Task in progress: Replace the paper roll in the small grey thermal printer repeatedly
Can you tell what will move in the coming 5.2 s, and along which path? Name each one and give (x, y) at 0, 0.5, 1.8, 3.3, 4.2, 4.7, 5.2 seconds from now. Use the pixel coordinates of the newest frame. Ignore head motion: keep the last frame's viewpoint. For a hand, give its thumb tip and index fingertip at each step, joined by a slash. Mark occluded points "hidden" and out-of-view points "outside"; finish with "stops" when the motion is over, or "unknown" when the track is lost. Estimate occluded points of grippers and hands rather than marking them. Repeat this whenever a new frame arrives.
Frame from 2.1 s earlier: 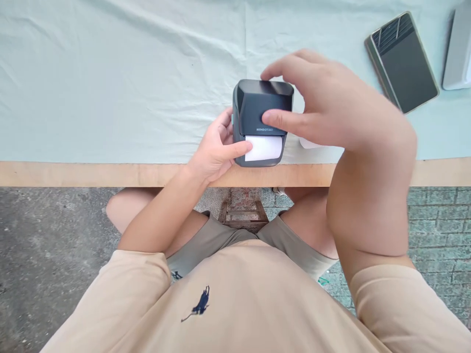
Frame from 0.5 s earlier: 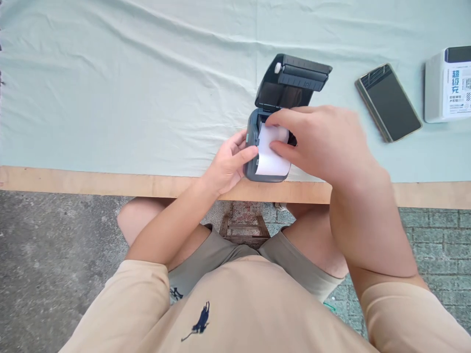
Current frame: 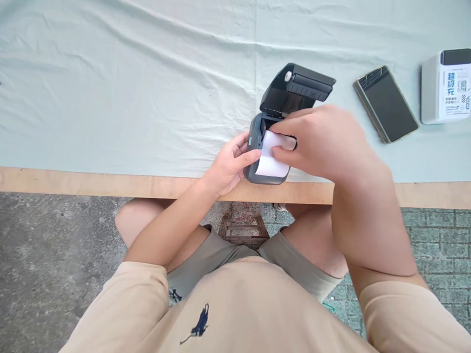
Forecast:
white paper roll with narrow core: (275, 149) (378, 104) (344, 127) stops
white paper roll with wide black core: (311, 164) (311, 164) (293, 162) (272, 142) (272, 166) (270, 168) (275, 147)
left hand: (268, 148)/(265, 135) (261, 136)/(263, 139) (266, 134)/(264, 138) (266, 159)/(260, 133) (250, 127)/(256, 136) (258, 130)/(254, 142) (258, 131)/(256, 141)
right hand: (283, 143)/(281, 151) (298, 149)/(297, 134) (290, 175)/(279, 149) (321, 96)/(299, 54) (279, 138)/(268, 112) (280, 157)/(267, 104) (335, 66)/(336, 77)

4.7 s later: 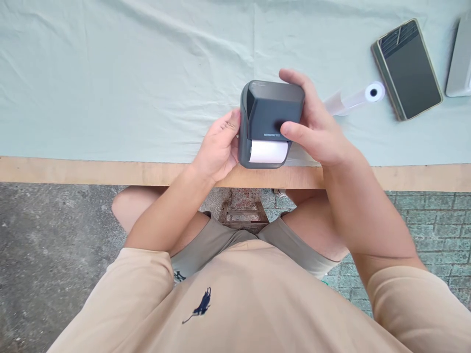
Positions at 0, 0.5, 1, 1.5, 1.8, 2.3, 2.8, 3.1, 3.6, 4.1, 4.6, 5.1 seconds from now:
small grey thermal printer: (269, 125) (271, 120) (268, 119) (270, 116) (271, 115) (269, 117) (270, 115) (267, 113) (267, 115) (270, 117) (270, 125) (269, 123)
white paper roll with narrow core: (356, 99) (356, 99) (356, 99) (356, 99) (356, 99) (352, 100) (395, 110) (281, 129) (268, 113) (272, 119) (270, 145) (271, 146)
white paper roll with wide black core: (269, 151) (277, 125) (275, 126) (326, 135) (354, 141) (328, 150) stops
left hand: (255, 106)/(251, 122) (255, 107)/(254, 120) (260, 110)/(263, 114) (265, 116)/(261, 117) (267, 119)/(262, 119) (264, 115)/(261, 118) (264, 114)/(263, 114) (266, 114)/(263, 112) (262, 114)/(263, 111) (267, 144)/(258, 115) (263, 131)/(259, 111) (252, 106)/(253, 114)
right hand: (280, 137)/(267, 74) (355, 10)/(354, 28) (265, 126)/(277, 119) unknown

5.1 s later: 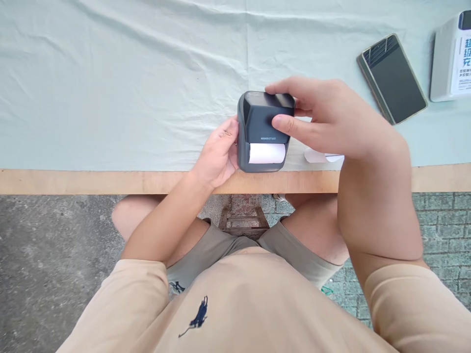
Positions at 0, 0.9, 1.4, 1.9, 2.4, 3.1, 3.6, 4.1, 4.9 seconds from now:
small grey thermal printer: (265, 131) (264, 124) (264, 127) (264, 123) (264, 122) (264, 125) (264, 124) (269, 126) (265, 130)
white paper roll with narrow core: (267, 153) (267, 123) (271, 135) (309, 119) (345, 104) stops
white paper roll with wide black core: (323, 157) (323, 157) (323, 157) (323, 157) (344, 148) (275, 121) (265, 129) (268, 142) (266, 154)
left hand: (247, 116)/(249, 123) (239, 112)/(248, 122) (262, 134)/(261, 123) (256, 123)/(254, 123) (252, 121)/(252, 121) (262, 132)/(257, 119) (265, 143)/(255, 123) (265, 147)/(256, 123) (234, 114)/(249, 125)
right hand: (272, 121)/(256, 109) (290, 71)/(282, 89) (283, 131)/(276, 134) unknown

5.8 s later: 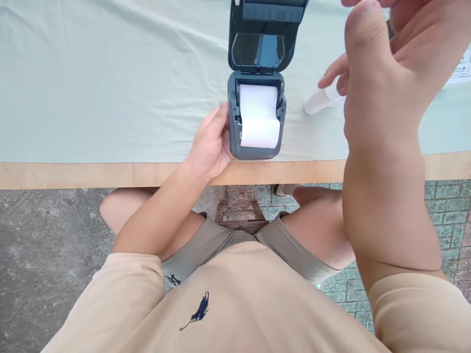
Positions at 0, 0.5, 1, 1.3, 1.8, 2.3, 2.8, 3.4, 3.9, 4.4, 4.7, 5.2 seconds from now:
small grey thermal printer: (257, 109) (258, 116) (255, 111) (256, 111) (257, 111) (258, 112) (257, 113) (263, 122) (259, 122) (262, 120) (262, 115) (262, 116)
white paper roll with narrow core: (325, 97) (325, 97) (325, 97) (325, 97) (339, 90) (273, 123) (256, 114) (263, 145) (260, 146) (261, 146) (264, 115) (266, 121)
white paper roll with wide black core: (258, 108) (265, 124) hidden (306, 133) stops
left hand: (224, 98)/(239, 107) (259, 117)/(255, 109) (247, 104)/(248, 112) (248, 102)/(248, 111) (248, 106)/(248, 113) (253, 109)/(249, 113) (253, 112)/(249, 113) (259, 142)/(250, 113) (258, 119)/(248, 111) (234, 100)/(242, 114) (234, 98)/(247, 113) (252, 112)/(253, 114)
right hand: (327, 13)/(343, 38) (271, 121)/(266, 115) (312, 118)/(331, 96) (307, 146)/(311, 131) (325, 98)/(348, 88) (272, 138)/(260, 123) (255, 131)/(257, 134) (249, 99)/(258, 73) (259, 127)/(258, 99) (269, 138)/(254, 89) (259, 128)/(258, 85) (270, 125)/(267, 117)

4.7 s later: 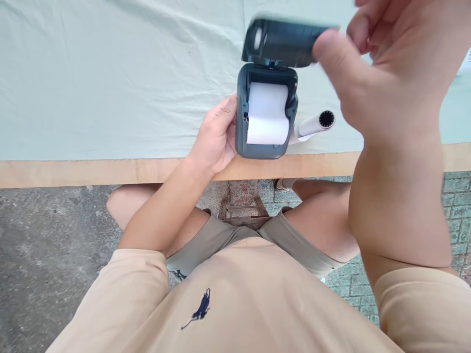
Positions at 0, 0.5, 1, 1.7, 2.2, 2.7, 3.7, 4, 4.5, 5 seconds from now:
small grey thermal printer: (266, 106) (267, 106) (266, 106) (266, 102) (265, 104) (267, 107) (268, 106) (269, 112) (266, 116) (267, 117)
white paper roll with narrow core: (268, 107) (270, 113) (315, 77) (309, 103) stops
white paper roll with wide black core: (314, 125) (314, 125) (314, 125) (314, 125) (296, 120) (276, 105) (271, 108) (269, 137) (269, 136) (266, 146)
left hand: (237, 89)/(250, 105) (256, 103)/(257, 105) (257, 97)/(252, 111) (255, 93)/(252, 109) (251, 96)/(253, 107) (254, 98)/(258, 106) (266, 133)/(255, 102) (275, 133)/(254, 103) (261, 108)/(257, 107) (246, 98)/(248, 107)
right hand: (264, 119)/(263, 72) (275, 116)/(271, 109) (309, 104)/(321, 86) (321, 143)/(325, 126) (293, 140)/(298, 126) (278, 111)/(273, 99) (325, 21)/outside (274, 97)/(261, 75) (271, 109)/(257, 85) (278, 132)/(260, 89)

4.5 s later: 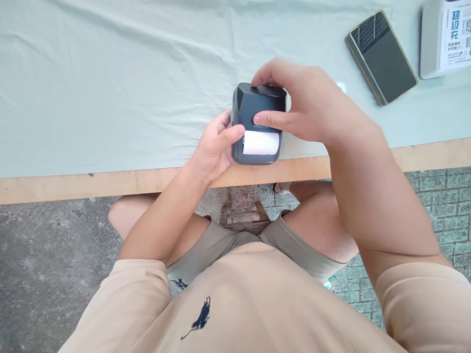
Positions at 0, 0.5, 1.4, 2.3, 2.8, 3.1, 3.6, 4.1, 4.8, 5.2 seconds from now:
small grey thermal printer: (258, 124) (259, 125) (256, 115) stops
white paper roll with narrow core: (341, 87) (341, 87) (341, 87) (341, 87) (331, 95) (290, 170) (268, 113) (271, 105) (264, 101) (261, 109)
white paper roll with wide black core: (261, 143) (259, 153) (265, 122) (353, 67) stops
left hand: (252, 118)/(250, 116) (238, 108)/(241, 116) (256, 122)/(252, 108) (254, 119)/(249, 111) (248, 111)/(248, 108) (254, 116)/(248, 110) (255, 122)/(249, 107) (255, 123)/(248, 107) (254, 125)/(244, 105) (255, 124)/(242, 106)
right hand: (263, 117)/(248, 96) (270, 138)/(250, 99) (268, 121)/(267, 117) (346, 95)/(368, 71) (305, 116)/(322, 112) (285, 189)/(281, 162) (265, 131)/(269, 113) (275, 120)/(272, 96) (270, 116)/(276, 102) (267, 120)/(271, 105)

